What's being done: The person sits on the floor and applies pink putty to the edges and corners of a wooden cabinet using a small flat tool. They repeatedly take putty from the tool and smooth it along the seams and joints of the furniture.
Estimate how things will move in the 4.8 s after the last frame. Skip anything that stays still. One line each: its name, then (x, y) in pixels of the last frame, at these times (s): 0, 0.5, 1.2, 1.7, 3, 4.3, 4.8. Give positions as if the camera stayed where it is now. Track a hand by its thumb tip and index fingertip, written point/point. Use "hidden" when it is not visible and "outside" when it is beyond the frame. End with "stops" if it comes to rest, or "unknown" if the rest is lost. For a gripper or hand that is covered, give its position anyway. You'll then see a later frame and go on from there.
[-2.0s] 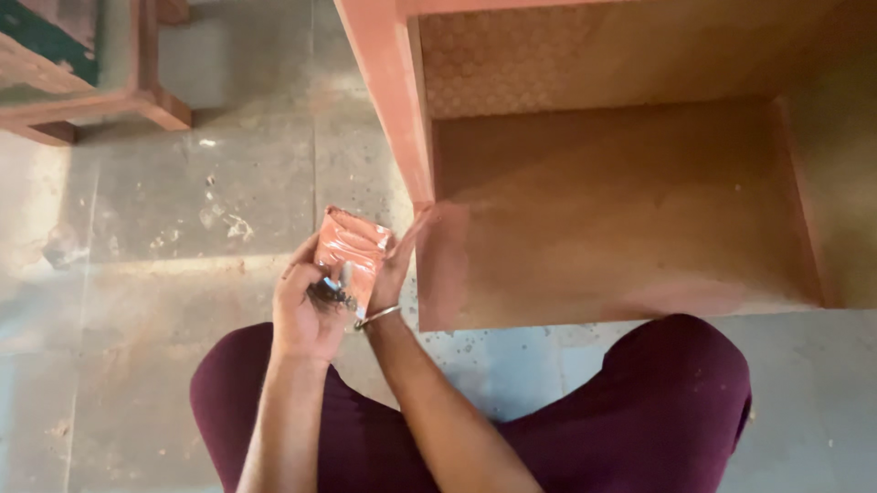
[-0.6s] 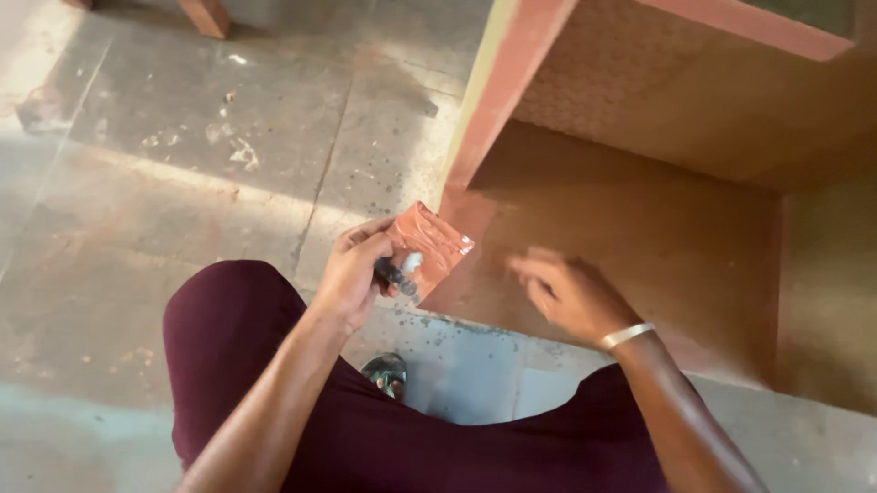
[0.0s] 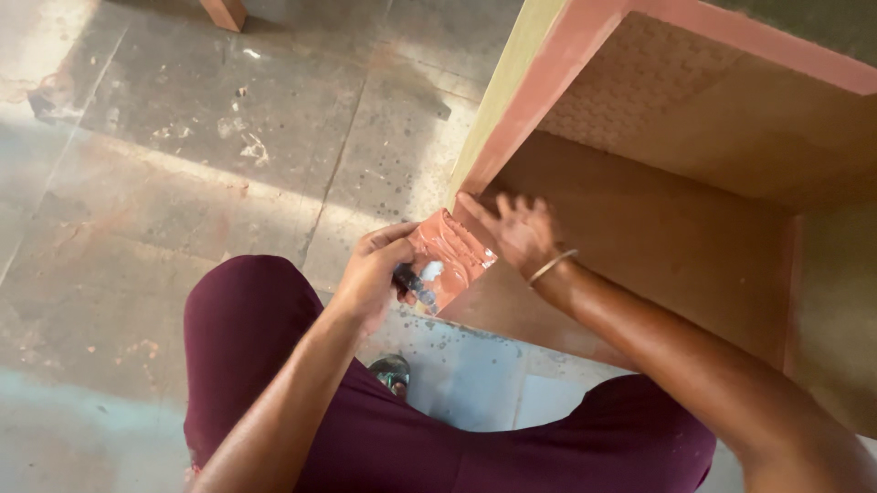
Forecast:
flat metal putty scraper coated with pink putty: (445, 262) (450, 311) (410, 243) (413, 275) (439, 312) (504, 337) (622, 347)
left hand: (413, 247)/(438, 236) (426, 284)/(455, 262) (379, 238)/(408, 209) (396, 262)/(429, 225) (416, 291)/(450, 269) (491, 307)/(520, 296) (618, 307)/(635, 302)
right hand: (509, 229)/(471, 198) (506, 332)/(481, 276) (513, 232)/(481, 201) (501, 305)/(461, 265) (504, 165)/(503, 147) (611, 383)/(597, 347) (695, 427)/(684, 356)

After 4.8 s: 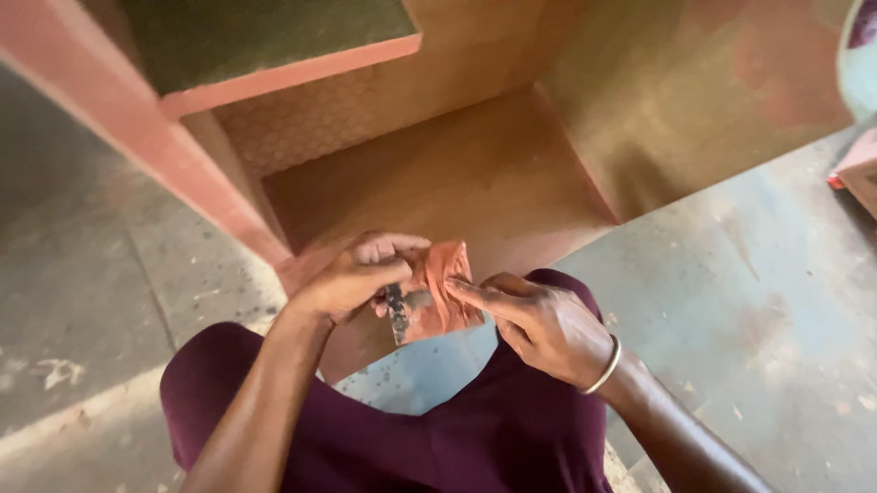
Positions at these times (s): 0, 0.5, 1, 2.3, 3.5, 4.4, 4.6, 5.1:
flat metal putty scraper coated with pink putty: (436, 293) (488, 232) (512, 207) (501, 224) (459, 213) (455, 252) (452, 254) (457, 203)
left hand: (406, 267)/(425, 249) (454, 204)/(467, 197) (480, 188)/(495, 177) (462, 207)/(472, 194) (422, 200)/(436, 182) (426, 240)/(445, 214) (424, 232)/(435, 213) (420, 196)/(427, 182)
right hand: (500, 323)/(451, 281) (577, 176)/(566, 155) (551, 102)/(555, 86) (499, 105)/(504, 93) (504, 98)/(501, 101) (521, 242)/(475, 191) (521, 237)/(474, 202) (523, 146)/(510, 130)

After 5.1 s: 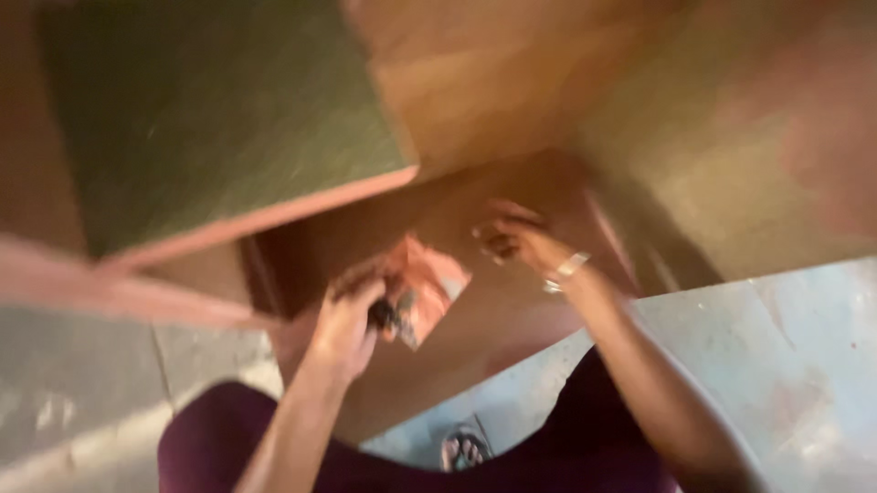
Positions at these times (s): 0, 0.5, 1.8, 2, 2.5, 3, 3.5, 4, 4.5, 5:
flat metal putty scraper coated with pink putty: (422, 289) (406, 312) (370, 334) (401, 373) (390, 361) (387, 314) (355, 319) (334, 342) (371, 390) (360, 403)
left hand: (381, 280)/(392, 264) (370, 302)/(382, 289) (331, 329)/(352, 301) (363, 346)/(381, 318) (368, 331)/(382, 310) (346, 304)/(361, 283) (313, 304)/(338, 283) (288, 337)/(313, 310) (339, 372)/(365, 340) (334, 386)/(360, 353)
right hand: (500, 225)/(489, 205) (452, 186)/(446, 197) (404, 250)/(406, 203) (454, 365)/(410, 306) (452, 384)/(390, 347) (449, 198)/(447, 190) (431, 207)/(434, 196) (349, 238)/(366, 211) (435, 374)/(366, 331) (433, 420)/(378, 381)

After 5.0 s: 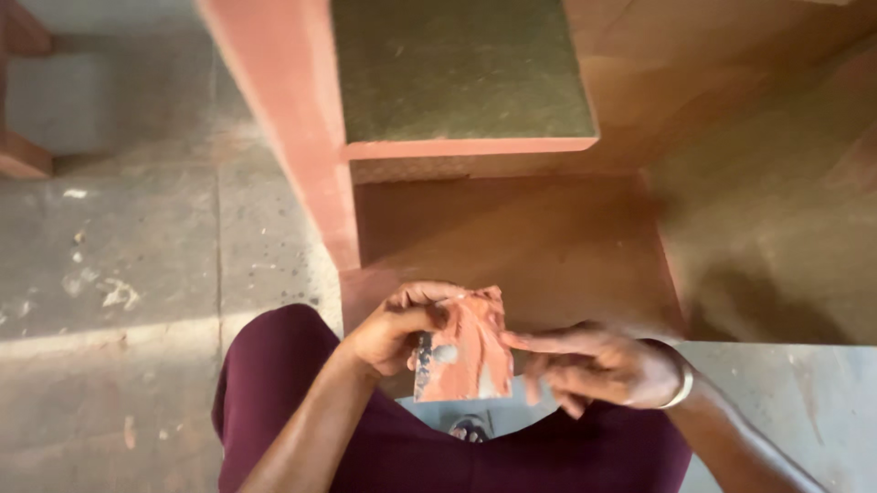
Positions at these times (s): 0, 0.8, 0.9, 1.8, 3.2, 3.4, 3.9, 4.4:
flat metal putty scraper coated with pink putty: (463, 348) (357, 320) (356, 325) (375, 349) (419, 359) (418, 363) (416, 354) (409, 321)
left hand: (443, 326)/(473, 303) (318, 304)/(340, 291) (317, 310)/(339, 296) (332, 338)/(358, 314) (389, 341)/(415, 313) (392, 337)/(416, 313) (387, 329)/(408, 309) (370, 313)/(386, 291)
right hand: (543, 377)/(499, 328) (420, 247)/(390, 224) (389, 217)/(370, 199) (419, 197)/(408, 180) (498, 351)/(441, 309) (502, 370)/(450, 328) (493, 365)/(450, 330) (450, 222)/(458, 201)

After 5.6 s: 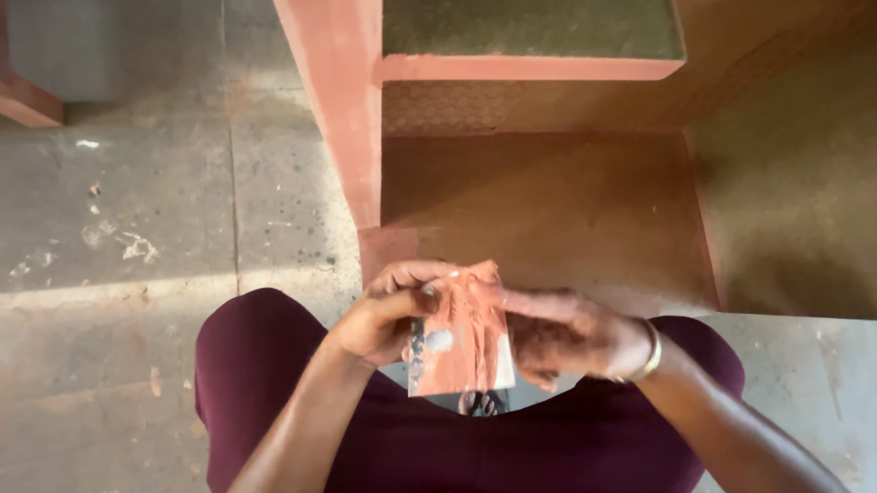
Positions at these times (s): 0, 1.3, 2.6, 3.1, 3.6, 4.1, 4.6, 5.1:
flat metal putty scraper coated with pink putty: (460, 334) (419, 307) (419, 309) (446, 288) (496, 330) (369, 307) (439, 324) (476, 266)
left hand: (430, 307)/(465, 273) (376, 290)/(399, 254) (386, 286)/(410, 256) (411, 268)/(436, 245) (460, 298)/(483, 271) (340, 290)/(376, 249) (412, 288)/(440, 262) (448, 251)/(480, 227)
right hand: (527, 358)/(483, 297) (403, 167)/(393, 138) (432, 198)/(420, 175) (515, 140)/(507, 122) (556, 327)/(515, 270) (444, 254)/(414, 234) (531, 309)/(497, 273) (494, 137)/(481, 142)

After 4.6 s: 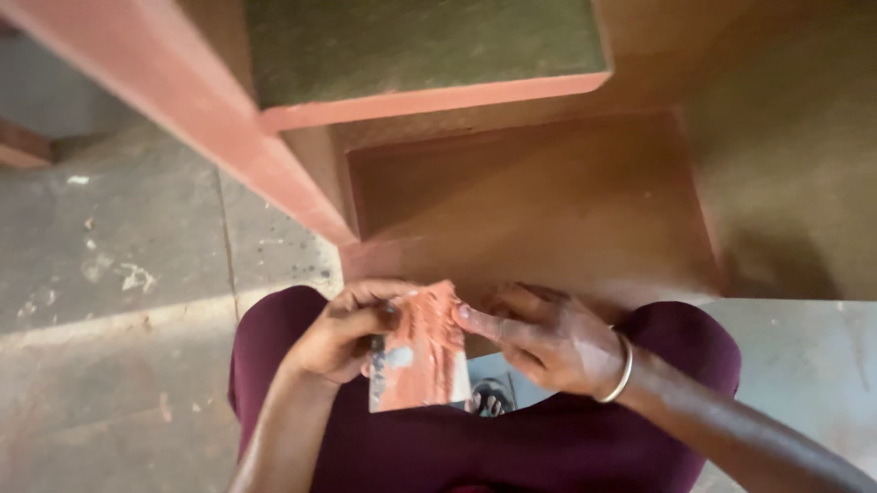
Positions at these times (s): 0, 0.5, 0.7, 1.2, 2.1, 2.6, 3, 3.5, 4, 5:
flat metal putty scraper coated with pink putty: (418, 351) (449, 289) (436, 277) (449, 306) (414, 284) (405, 317) (405, 322) (338, 340) (388, 330) (479, 286)
left hand: (386, 317)/(415, 286) (418, 276)/(449, 248) (407, 268)/(435, 235) (430, 290)/(460, 259) (386, 271)/(419, 237) (377, 296)/(407, 265) (376, 304)/(403, 274) (313, 331)/(346, 297) (360, 322)/(394, 290) (452, 263)/(480, 246)
right hand: (508, 329)/(463, 300) (469, 143)/(459, 147) (448, 169)/(471, 142) (552, 287)/(509, 265) (513, 259)/(472, 224) (360, 185)/(353, 156) (385, 209)/(377, 192) (393, 278)/(361, 253) (456, 252)/(410, 228) (649, 139)/(630, 105)

